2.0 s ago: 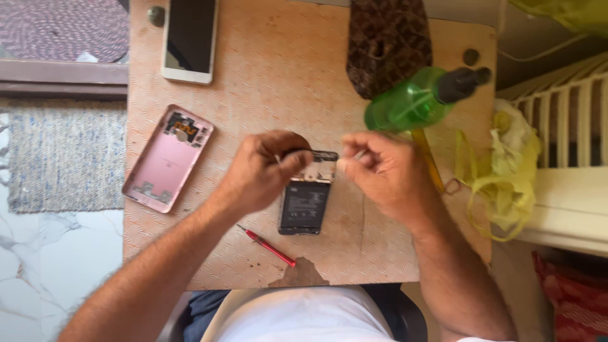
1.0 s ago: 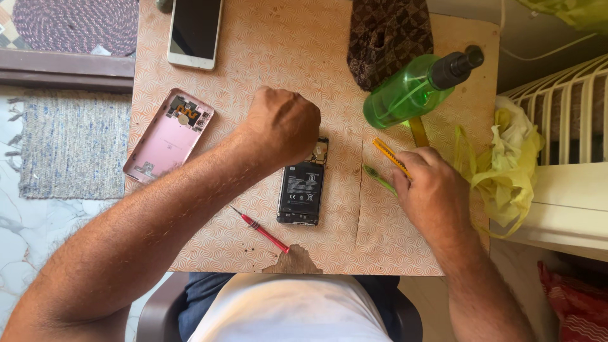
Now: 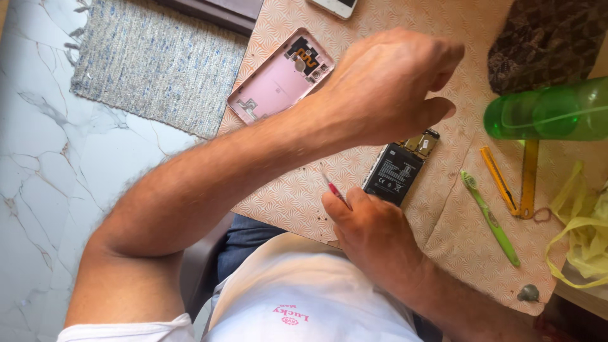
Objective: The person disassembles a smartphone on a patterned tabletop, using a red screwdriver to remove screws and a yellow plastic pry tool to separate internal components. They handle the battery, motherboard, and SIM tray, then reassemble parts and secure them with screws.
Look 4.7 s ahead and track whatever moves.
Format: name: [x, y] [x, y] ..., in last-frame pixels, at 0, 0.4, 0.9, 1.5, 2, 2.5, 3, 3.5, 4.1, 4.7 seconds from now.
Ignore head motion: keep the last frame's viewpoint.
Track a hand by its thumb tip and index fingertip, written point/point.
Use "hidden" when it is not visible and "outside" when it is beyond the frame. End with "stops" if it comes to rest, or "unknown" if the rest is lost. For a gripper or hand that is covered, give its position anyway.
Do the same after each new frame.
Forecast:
red precision screwdriver: [338, 195] [367, 219] [356, 169] [338, 164] [450, 140] [461, 134] [475, 143] [459, 145] [452, 150] [467, 161]
tiny dark screw: hidden hidden [284, 159] [283, 157] [370, 143] [393, 135] [403, 132] [398, 130] [398, 125] [419, 131]
left hand: [444, 108]/[429, 81] [367, 62]/[342, 66] [340, 37]/[317, 47] [339, 34]/[323, 44] [360, 123]/[380, 116] [391, 154]/[398, 135] [394, 143]/[388, 132] [396, 144]/[389, 132] [397, 135]/[387, 123] [388, 145]/[395, 114]
right hand: [339, 221]/[332, 201] [358, 212]/[354, 192] [327, 175]/[347, 142] [311, 167]/[324, 138] [442, 138]/[492, 99] [466, 129]/[515, 89] [475, 138]/[541, 108] [459, 142]/[531, 111] [447, 145]/[524, 115] [463, 159]/[538, 137]

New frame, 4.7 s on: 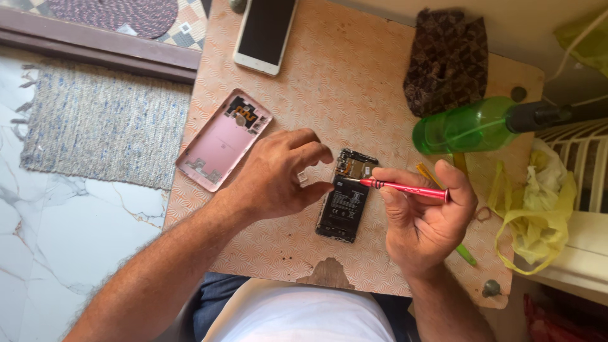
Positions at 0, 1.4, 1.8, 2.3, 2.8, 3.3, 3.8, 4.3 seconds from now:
red precision screwdriver: [402, 188] [428, 204] [445, 199] [471, 182] [439, 147] [430, 139] stops
tiny dark screw: [344, 179] hidden hidden [428, 172] [403, 136] [393, 128] stops
left hand: [327, 189]/[325, 163] outside outside [392, 211]/[386, 166] [385, 199]/[377, 145] [381, 189]/[374, 139] [375, 188]/[380, 133] [375, 190]/[380, 136]
right hand: [388, 195]/[437, 171] [411, 209]/[451, 189] [425, 205]/[467, 184] [453, 189]/[503, 165] [425, 154]/[464, 126] [419, 147]/[455, 118] stops

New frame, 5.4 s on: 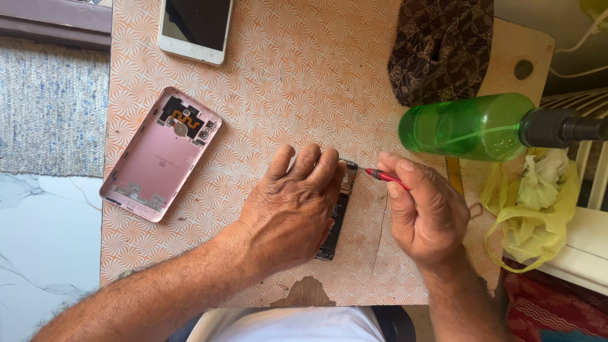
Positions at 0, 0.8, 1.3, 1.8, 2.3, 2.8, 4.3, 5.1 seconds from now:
red precision screwdriver: [386, 177] [387, 179] [383, 180] [384, 180] [384, 185] [391, 184] [381, 193] [392, 198]
left hand: [326, 218]/[337, 165] [326, 219]/[338, 166] [325, 225]/[336, 169] [325, 225]/[337, 168] [325, 230]/[338, 172] [325, 230]/[338, 173] [326, 237]/[338, 178] [329, 243]/[341, 183]
right hand: [390, 185]/[401, 167] [389, 182]/[403, 162] [385, 184]/[398, 166] [387, 183]/[398, 167] [388, 184]/[398, 171] [394, 185]/[410, 161] [387, 190]/[400, 177] [394, 195]/[411, 180]

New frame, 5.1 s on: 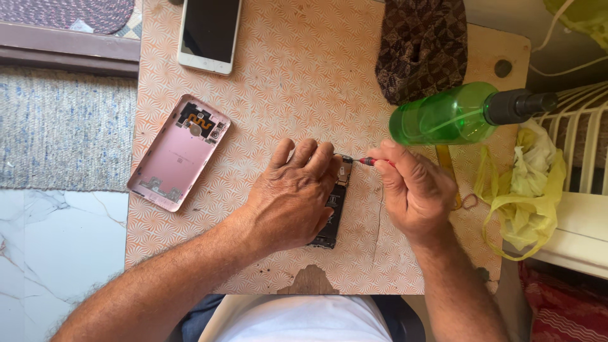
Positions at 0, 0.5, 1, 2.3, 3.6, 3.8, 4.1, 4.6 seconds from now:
red precision screwdriver: [375, 162] [371, 165] [377, 174] [238, 225] [394, 172] [408, 193] [396, 207] [388, 209]
tiny dark screw: hidden hidden hidden [206, 240] [321, 183] [327, 193] [324, 198] [317, 200]
left hand: [326, 215]/[334, 159] [326, 216]/[331, 162] [318, 205]/[328, 171] [167, 99]/[162, 111] [314, 196]/[308, 185] [316, 194]/[308, 189] [326, 199]/[312, 196] [331, 204]/[306, 199]
right hand: [378, 162]/[388, 143] [372, 167]/[384, 150] [374, 169]/[393, 159] [239, 227]/[238, 203] [415, 168]/[436, 146] [422, 196]/[456, 176] [407, 211]/[451, 194] [396, 214]/[438, 198]

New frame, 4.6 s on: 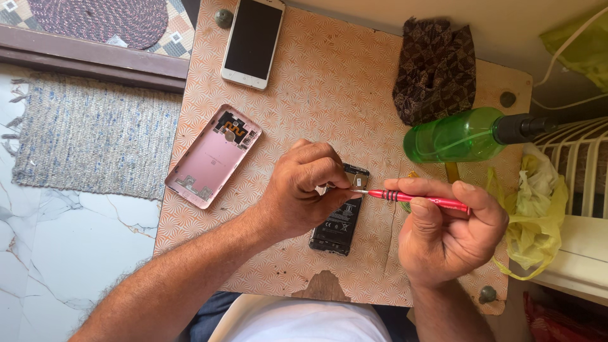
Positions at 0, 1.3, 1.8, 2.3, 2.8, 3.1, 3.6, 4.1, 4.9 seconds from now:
red precision screwdriver: [416, 199] [425, 203] [420, 201] [420, 200] [417, 198] [418, 196] [401, 165] [361, 140] [356, 137]
tiny dark screw: [351, 191] [358, 190] [354, 190] [354, 190] [353, 189] [355, 189] [351, 160] hidden hidden
left hand: [362, 197]/[341, 190] [361, 202]/[346, 192] [363, 204]/[345, 196] [363, 202]/[346, 194] [363, 200]/[347, 192] [365, 199]/[346, 189] [337, 228]/[333, 171] [333, 220]/[328, 155] [328, 215]/[328, 154]
right hand: [423, 203]/[461, 189] [435, 209]/[476, 191] [430, 209]/[469, 190] [430, 210]/[469, 189] [425, 201]/[465, 185] [426, 199]/[466, 183] [401, 167]/[427, 151] [357, 142]/[372, 126] [352, 139]/[366, 124]

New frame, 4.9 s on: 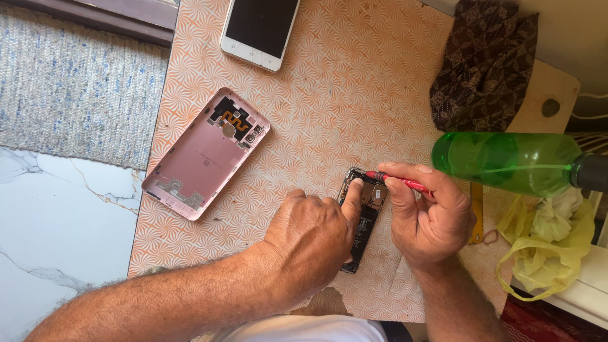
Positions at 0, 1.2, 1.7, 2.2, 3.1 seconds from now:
red precision screwdriver: [399, 181] [390, 184] [390, 188] [396, 190] [390, 193]
left hand: [346, 261]/[352, 184] [344, 272]/[351, 189] [345, 275]/[351, 191] [348, 278]/[352, 191] [350, 281]/[354, 193]
right hand: [392, 182]/[415, 168] [394, 187]/[409, 167] [386, 189]/[406, 174] [399, 189]/[411, 166] [391, 194]/[403, 176]

